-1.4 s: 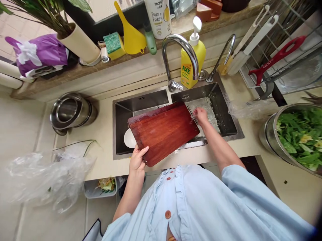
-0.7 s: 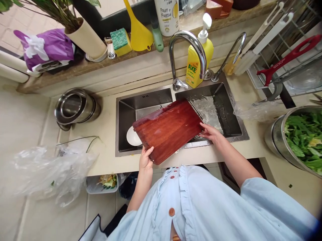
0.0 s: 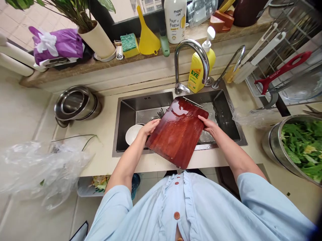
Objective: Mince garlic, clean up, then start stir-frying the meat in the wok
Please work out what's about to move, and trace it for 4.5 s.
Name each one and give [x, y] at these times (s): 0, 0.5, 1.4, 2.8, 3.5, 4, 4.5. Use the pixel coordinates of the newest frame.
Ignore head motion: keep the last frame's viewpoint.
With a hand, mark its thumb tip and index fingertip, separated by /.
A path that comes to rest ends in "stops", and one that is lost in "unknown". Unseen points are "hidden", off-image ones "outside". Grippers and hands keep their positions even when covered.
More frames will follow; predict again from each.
reddish wooden cutting board: [178, 132] [177, 136] [172, 135] [169, 133] stops
left hand: [161, 122]/[163, 120] [164, 135]/[163, 132] unknown
right hand: [196, 115]/[197, 116] [189, 122]/[187, 125] [157, 117]/[160, 118] unknown

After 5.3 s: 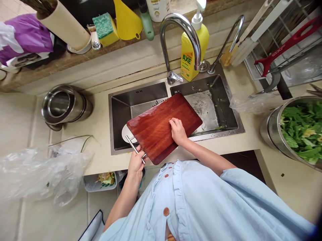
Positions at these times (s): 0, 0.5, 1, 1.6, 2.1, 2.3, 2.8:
right hand: [180, 120]/[174, 115] [186, 118]/[182, 115] [203, 102]/[199, 102] [139, 142]/[134, 129] [198, 101]/[194, 105] [174, 118]/[171, 114] [205, 107]/[205, 107]

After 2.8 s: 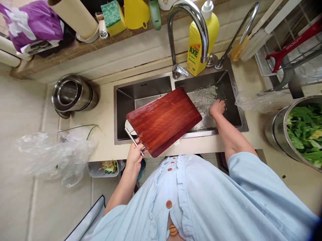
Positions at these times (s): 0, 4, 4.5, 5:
reddish wooden cutting board: [164, 121] outside hidden hidden
left hand: [147, 145]/[145, 138] outside/[304, 179] [213, 161]/[213, 155] [141, 178]/[143, 174]

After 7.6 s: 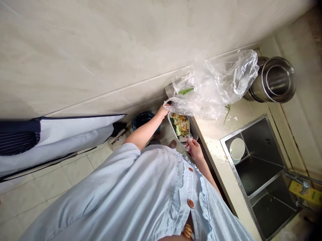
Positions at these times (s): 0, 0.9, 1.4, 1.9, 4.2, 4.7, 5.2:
green-printed plastic bag of food scraps: [180, 126] [178, 128] [179, 126] [178, 126] [189, 131] [209, 138] [245, 130]
left hand: [173, 108]/[170, 107] [169, 108]/[170, 108] [171, 107]/[169, 108] [173, 128]/[169, 127] [187, 127]/[183, 125] [219, 130]/[211, 107] [281, 123]/[283, 118]
right hand: [187, 139]/[188, 143] [180, 143]/[184, 146] unknown

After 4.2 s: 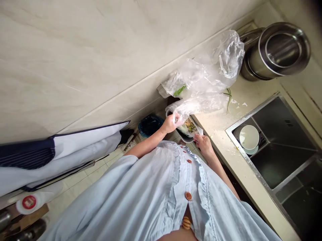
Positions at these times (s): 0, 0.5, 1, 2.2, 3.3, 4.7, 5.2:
green-printed plastic bag of food scraps: [188, 127] [205, 133] [247, 120] [247, 126] [231, 115] [234, 121] [230, 120]
left hand: [184, 122]/[180, 122] [200, 120]/[190, 97] [265, 100]/[265, 93] [288, 109]/[295, 111] [252, 91]/[261, 76] [252, 102]/[237, 104] [280, 88]/[244, 97]

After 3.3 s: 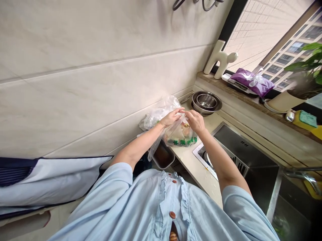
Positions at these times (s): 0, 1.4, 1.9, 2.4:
left hand: [182, 117]/[185, 110] [187, 123]/[182, 126] [185, 113]/[179, 120] [180, 127]/[177, 129]
right hand: [186, 116]/[184, 114] [187, 113]/[190, 121] [179, 123]/[181, 127] [179, 125]/[182, 126]

